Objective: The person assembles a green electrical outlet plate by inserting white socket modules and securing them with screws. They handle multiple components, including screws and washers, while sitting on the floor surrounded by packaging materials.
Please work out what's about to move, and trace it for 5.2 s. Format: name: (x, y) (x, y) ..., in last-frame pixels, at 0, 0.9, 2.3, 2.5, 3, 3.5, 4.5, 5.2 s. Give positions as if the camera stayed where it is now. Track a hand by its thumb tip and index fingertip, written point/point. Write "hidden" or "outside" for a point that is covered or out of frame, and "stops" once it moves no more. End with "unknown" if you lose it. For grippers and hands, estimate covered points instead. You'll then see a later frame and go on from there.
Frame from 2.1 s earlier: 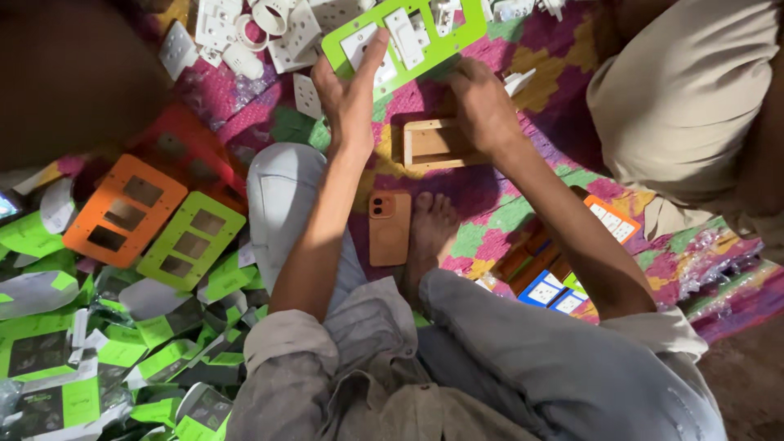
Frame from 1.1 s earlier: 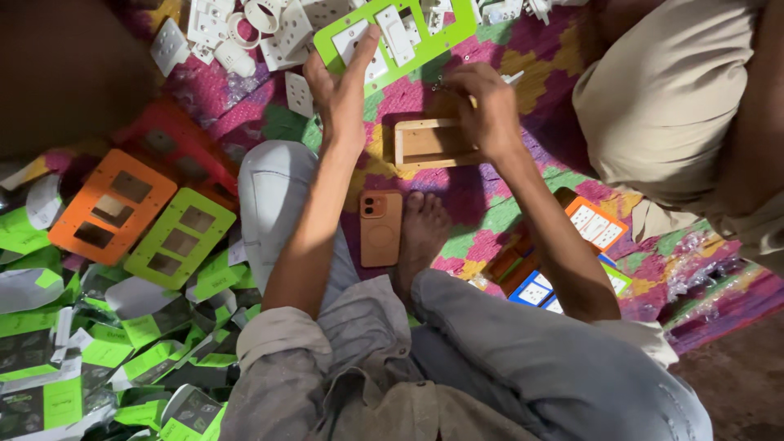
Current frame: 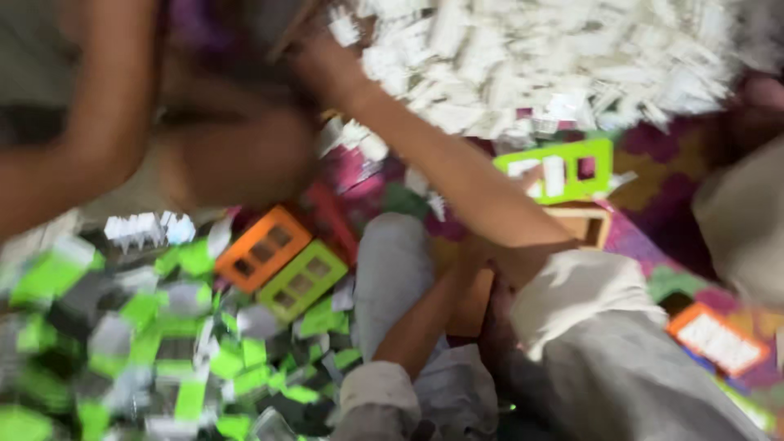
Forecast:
green outlet plate with two white modules: (554, 173) (579, 191) (590, 227) (610, 269) (611, 280) (603, 271) (502, 166) (511, 195)
left hand: (539, 180)/(521, 174) (540, 203)/(531, 193) (575, 213)/(571, 198) (594, 255)/(587, 240) (599, 262)/(593, 237) (594, 256)/(585, 237) (457, 168)/(446, 154) (492, 211)/(490, 192)

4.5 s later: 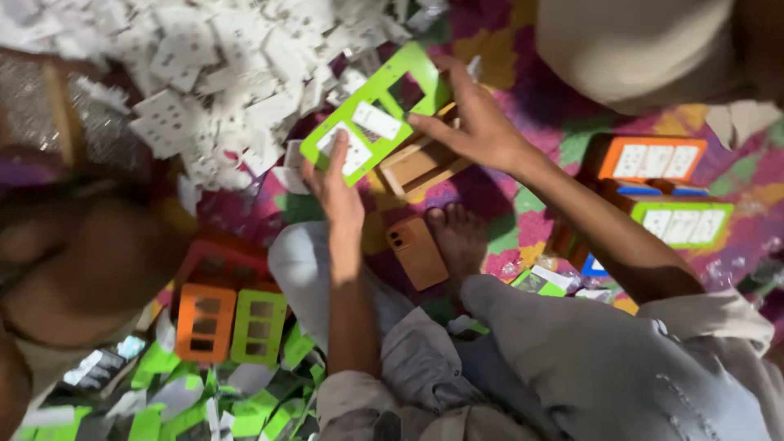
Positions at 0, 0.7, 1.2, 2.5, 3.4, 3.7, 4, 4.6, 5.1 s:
green outlet plate with two white modules: (375, 114) (395, 139) (302, 125) (402, 125) (344, 112) (291, 112) (317, 107) (374, 113) (394, 124)
left hand: (342, 138)/(327, 129) (390, 163)/(380, 145) (302, 158)/(280, 146) (401, 145)/(381, 125) (341, 133)/(317, 120) (288, 140)/(266, 134) (314, 138)/(288, 128) (371, 140)/(357, 125) (395, 143)/(374, 126)
right hand: (416, 120)/(433, 61) (410, 155)/(456, 93) (401, 124)/(400, 107) (426, 140)/(431, 132) (469, 96)/(470, 89) (427, 120)/(424, 113) (392, 99)/(387, 83) (413, 82)/(415, 67) (459, 103)/(454, 103)

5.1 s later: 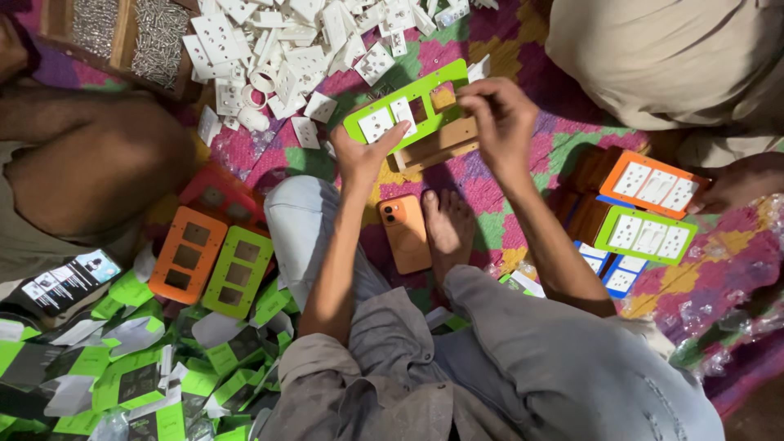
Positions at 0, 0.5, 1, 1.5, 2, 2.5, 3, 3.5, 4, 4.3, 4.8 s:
green outlet plate with two white modules: (407, 109) (409, 115) (408, 121) (406, 128) (402, 129) (403, 130) (410, 136) (438, 115) (437, 116) (331, 70) (322, 81)
left hand: (405, 126)/(388, 108) (412, 131)/(395, 111) (415, 132)/(399, 111) (413, 138)/(404, 113) (412, 139)/(404, 118) (412, 139)/(404, 112) (415, 147)/(404, 117) (432, 156)/(387, 100) (435, 156)/(404, 111) (332, 116)/(329, 96) (311, 107)/(327, 81)
right hand: (466, 95)/(463, 93) (417, 119)/(419, 110) (412, 118)/(427, 105) (416, 127)/(427, 113) (413, 129)/(421, 112) (411, 125)/(418, 108) (421, 130)/(428, 111) (476, 89)/(468, 101) (487, 78)/(459, 105) (430, 102)/(434, 98) (433, 136)/(435, 129)

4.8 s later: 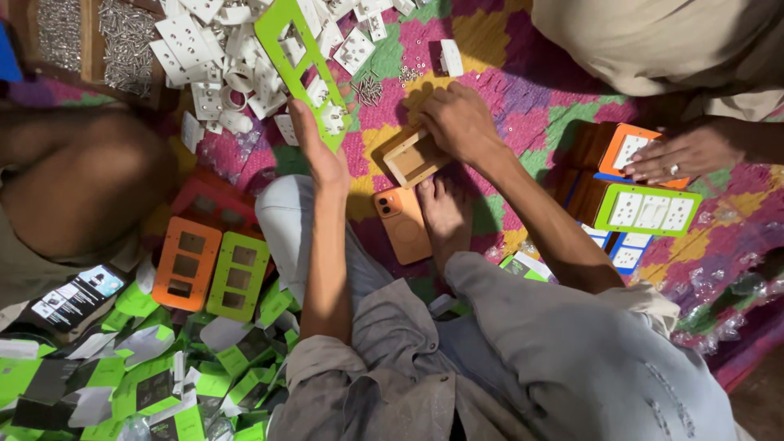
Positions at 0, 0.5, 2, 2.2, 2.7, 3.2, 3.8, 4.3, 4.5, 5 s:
green outlet plate with two white modules: (303, 74) (311, 74) (321, 77) (330, 78) (367, 87) (373, 93) (381, 95) stops
loose white socket module: (451, 58) (462, 43) (462, 29) stops
left hand: (293, 103)/(309, 73) (299, 101)/(316, 74) (306, 102)/(334, 72) (311, 100)/(347, 74) (342, 107)/(380, 87) (346, 112)/(380, 94) (354, 115)/(386, 98) stops
right hand: (425, 120)/(426, 112) (451, 72)/(453, 54) (421, 88)/(422, 80) (420, 85)/(421, 79) (424, 101)/(428, 100) (416, 115)/(415, 103) stops

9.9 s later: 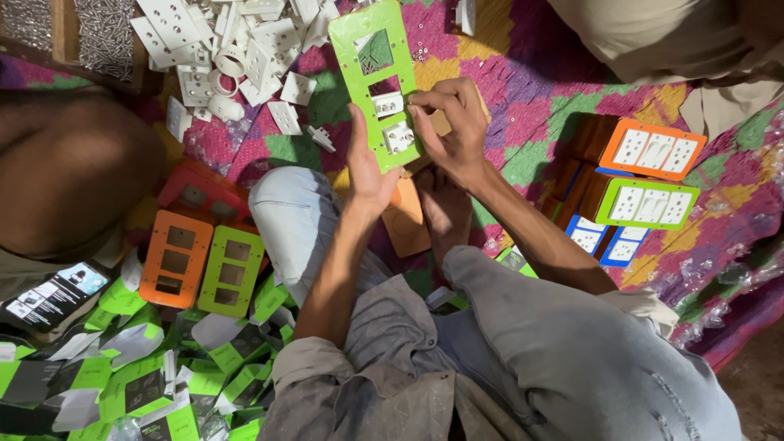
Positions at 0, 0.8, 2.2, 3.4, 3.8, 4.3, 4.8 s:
right hand: (412, 106)/(419, 95) (421, 97)/(419, 90) (444, 97)/(432, 85) (414, 109)/(416, 98) (416, 109)/(420, 97) (413, 111)/(419, 99) (411, 112)/(417, 93)

